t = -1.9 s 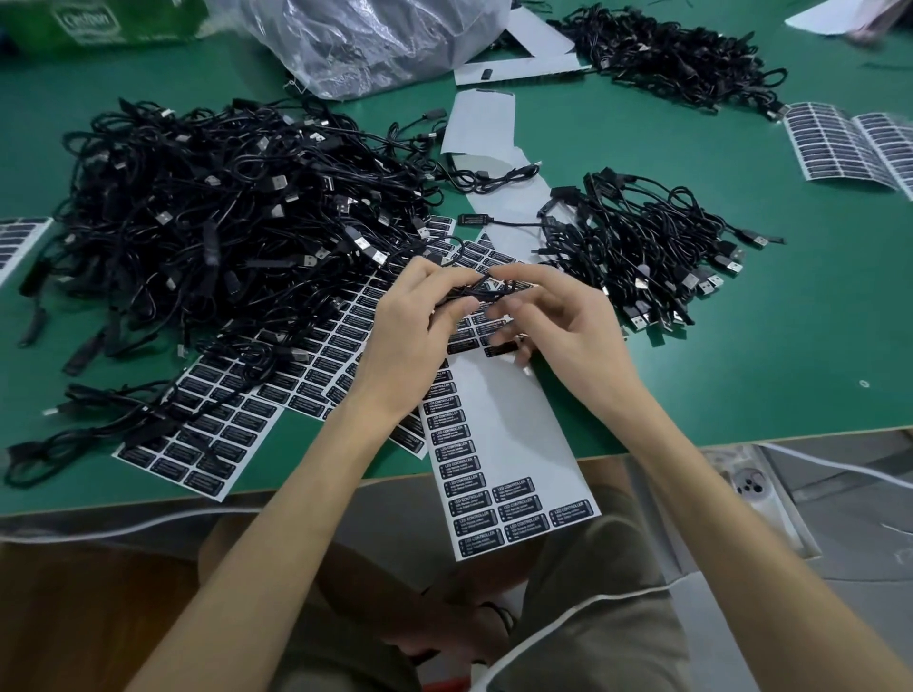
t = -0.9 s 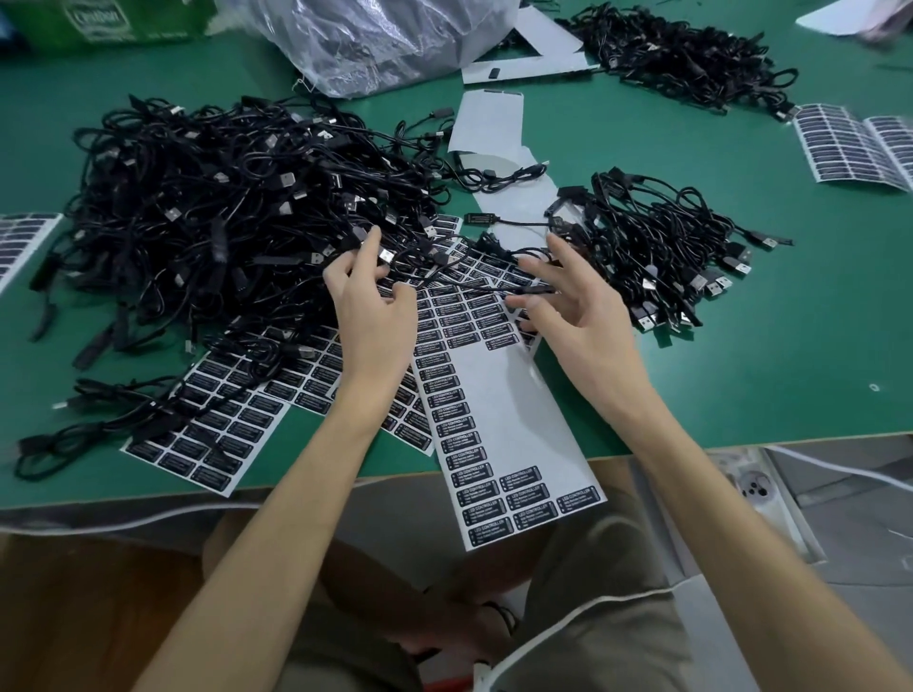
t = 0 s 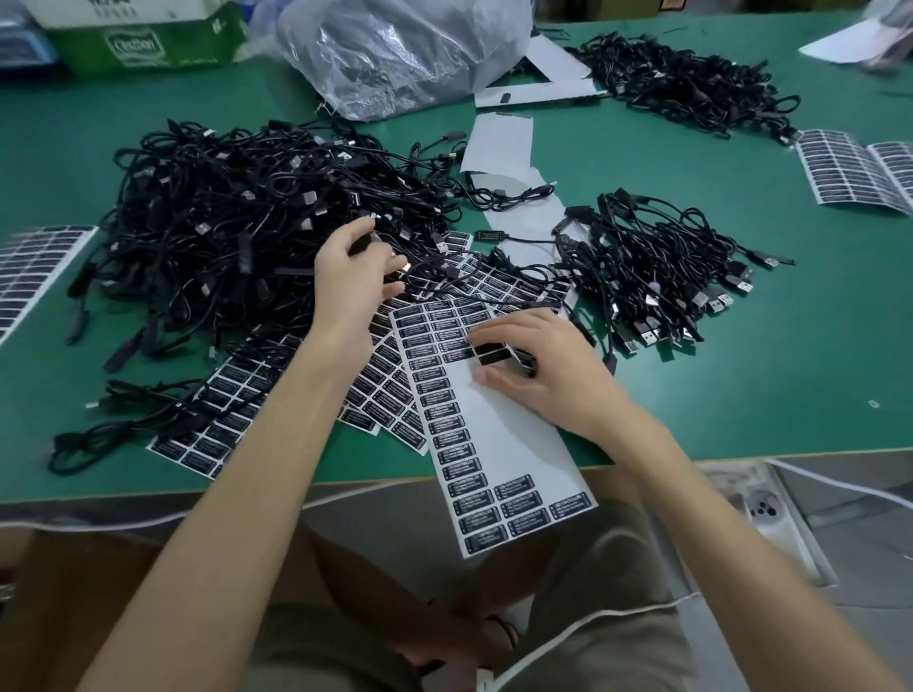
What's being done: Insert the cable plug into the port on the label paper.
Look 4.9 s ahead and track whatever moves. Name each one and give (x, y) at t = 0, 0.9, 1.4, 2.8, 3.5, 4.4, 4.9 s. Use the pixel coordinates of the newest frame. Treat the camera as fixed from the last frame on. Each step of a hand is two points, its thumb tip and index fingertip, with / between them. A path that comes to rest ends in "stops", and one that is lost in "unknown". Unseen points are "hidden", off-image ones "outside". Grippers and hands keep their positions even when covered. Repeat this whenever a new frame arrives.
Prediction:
partly used label sheet: (482, 421) (490, 415) (499, 416) (511, 419) (483, 393) (491, 399) (491, 398)
black bundled USB cable: (397, 263) (475, 368) (564, 306) (459, 376) (411, 407) stops
left hand: (375, 250)/(367, 218) (492, 327)/(506, 349) (425, 281)/(439, 300) (445, 238)/(471, 244) (472, 309)/(470, 290) (492, 328)/(492, 325) (492, 328)/(490, 325)
right hand: (475, 368)/(470, 335) (483, 358)/(479, 282) (532, 299)/(521, 291) (483, 348)/(484, 295) (495, 343)/(505, 295) (495, 339)/(502, 330) (496, 340)/(505, 331)

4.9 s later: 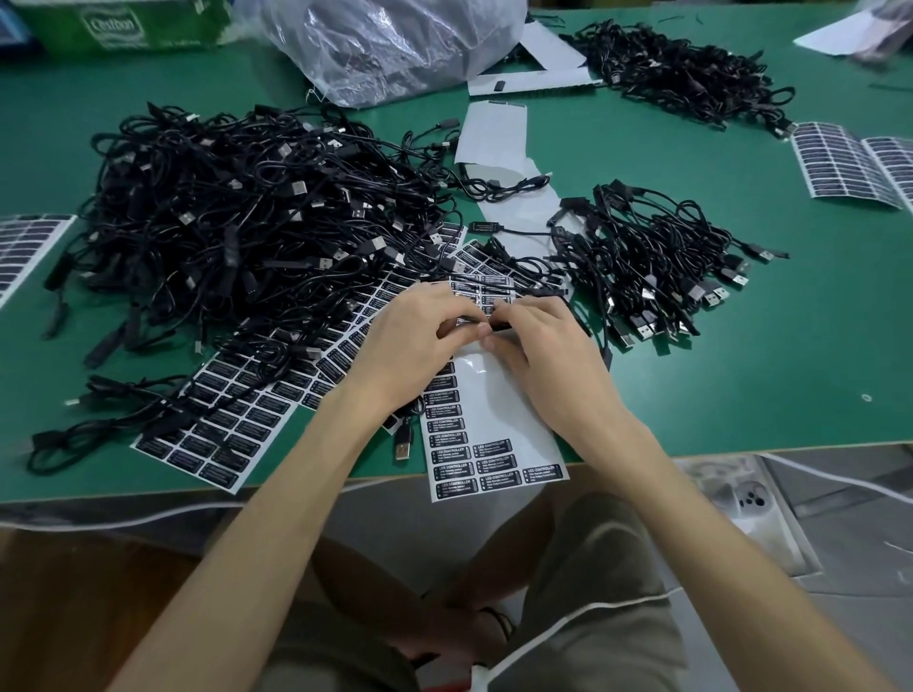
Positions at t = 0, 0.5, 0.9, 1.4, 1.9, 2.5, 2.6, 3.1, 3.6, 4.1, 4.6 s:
small black label sticker: hidden hidden (502, 325) (505, 331) (502, 315) (504, 307) (504, 307) (499, 313) stops
left hand: (486, 324)/(484, 321) (476, 310)/(474, 313) (476, 314)/(472, 323) (471, 322)/(471, 329) (469, 311)/(472, 315) (450, 309)/(469, 293) (436, 308)/(465, 293) (476, 314)/(491, 293) (481, 320)/(496, 300) (485, 320)/(497, 302) (479, 310)/(482, 318)
right hand: (490, 336)/(499, 327) (488, 338)/(499, 306) (519, 329)/(501, 306) (518, 332)/(503, 307) (509, 317)/(507, 317) (521, 305)/(521, 314) (521, 305)/(520, 316) (516, 311)/(513, 322) stops

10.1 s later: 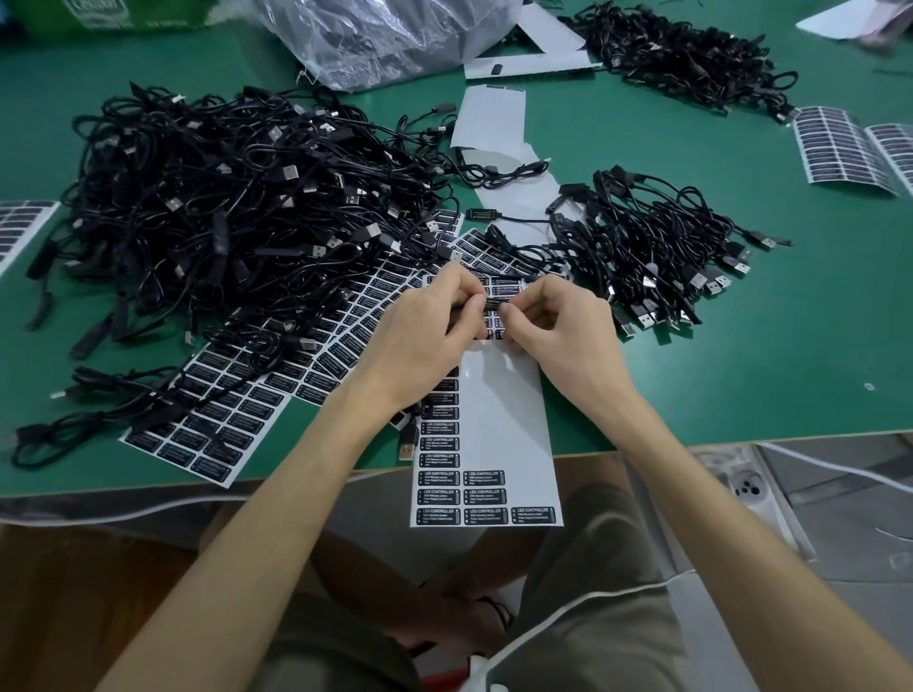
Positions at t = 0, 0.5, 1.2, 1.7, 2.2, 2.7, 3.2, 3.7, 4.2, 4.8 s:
right hand: (504, 308)/(509, 317) (503, 309)/(509, 317) (506, 308)/(508, 318) (506, 307)/(507, 316) (507, 306)/(507, 318) (504, 308)/(506, 318) (503, 310)/(506, 320) (494, 310)/(502, 318) (505, 303)/(499, 298) (520, 285)/(521, 307)

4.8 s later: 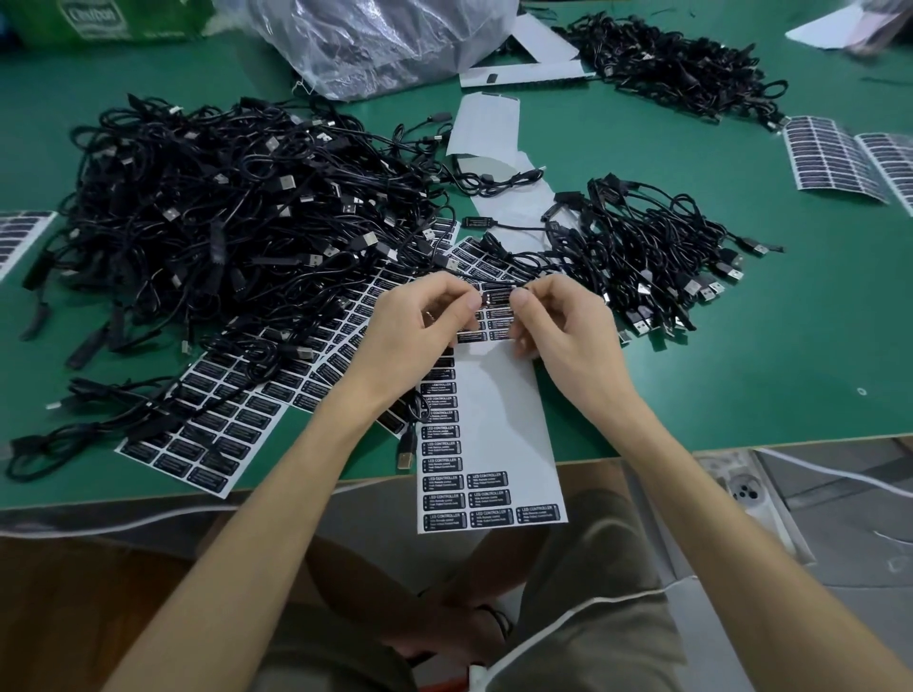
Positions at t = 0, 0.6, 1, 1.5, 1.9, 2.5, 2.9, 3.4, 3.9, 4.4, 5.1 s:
partly used label sheet: (485, 405) (485, 405) (485, 405) (485, 405) (485, 405) (485, 405) (485, 405) (485, 405) (452, 410) stops
black bundled USB cable: (409, 405) (482, 342) (514, 274) (568, 266) (544, 272) hidden hidden hidden hidden hidden hidden
black bundled USB cable: hidden hidden hidden (375, 248) (464, 249) (499, 281) (527, 283) (491, 347) (461, 379) (454, 378) (435, 393)
left hand: (475, 299)/(479, 309) (455, 279)/(460, 291) (437, 277)/(445, 255) (386, 294)/(367, 270) (440, 298)/(461, 252) (441, 301)/(468, 274) (396, 287)/(408, 258) (396, 285)/(406, 274) (403, 277)/(413, 264) (410, 290)/(380, 259) (415, 272)/(425, 262)
right hand: (516, 294)/(517, 315) (503, 300)/(498, 322) (538, 288)/(547, 270) (580, 277)/(615, 237) (561, 284)/(567, 248) (555, 275)/(547, 272) (601, 270)/(593, 257) (548, 285)/(531, 308) (504, 312)/(491, 330) (502, 322)/(482, 334) (460, 360)/(476, 319)

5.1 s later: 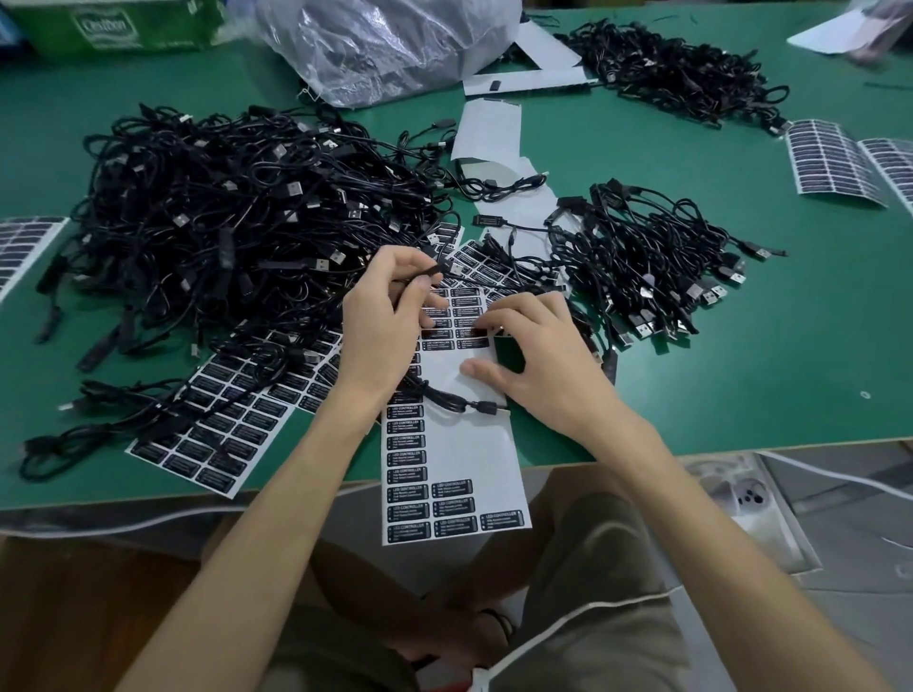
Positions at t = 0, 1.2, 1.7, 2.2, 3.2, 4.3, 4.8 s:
partly used label sheet: (452, 412) (467, 415) stops
black bundled USB cable: (439, 397) (450, 426) stops
small black label sticker: hidden hidden hidden (484, 318) (481, 312) (494, 304) (495, 304)
left hand: (420, 277)/(430, 267) (496, 331)/(472, 323) (492, 328)/(473, 329) (491, 326)/(474, 326) (468, 289)/(452, 318) (443, 272)/(475, 291) (465, 303)/(477, 300)
right hand: (464, 364)/(480, 324) (470, 346)/(494, 319) (472, 344)/(496, 314) (475, 344)/(493, 314) (473, 348)/(489, 301) (510, 311)/(507, 321) (511, 306)/(508, 320)

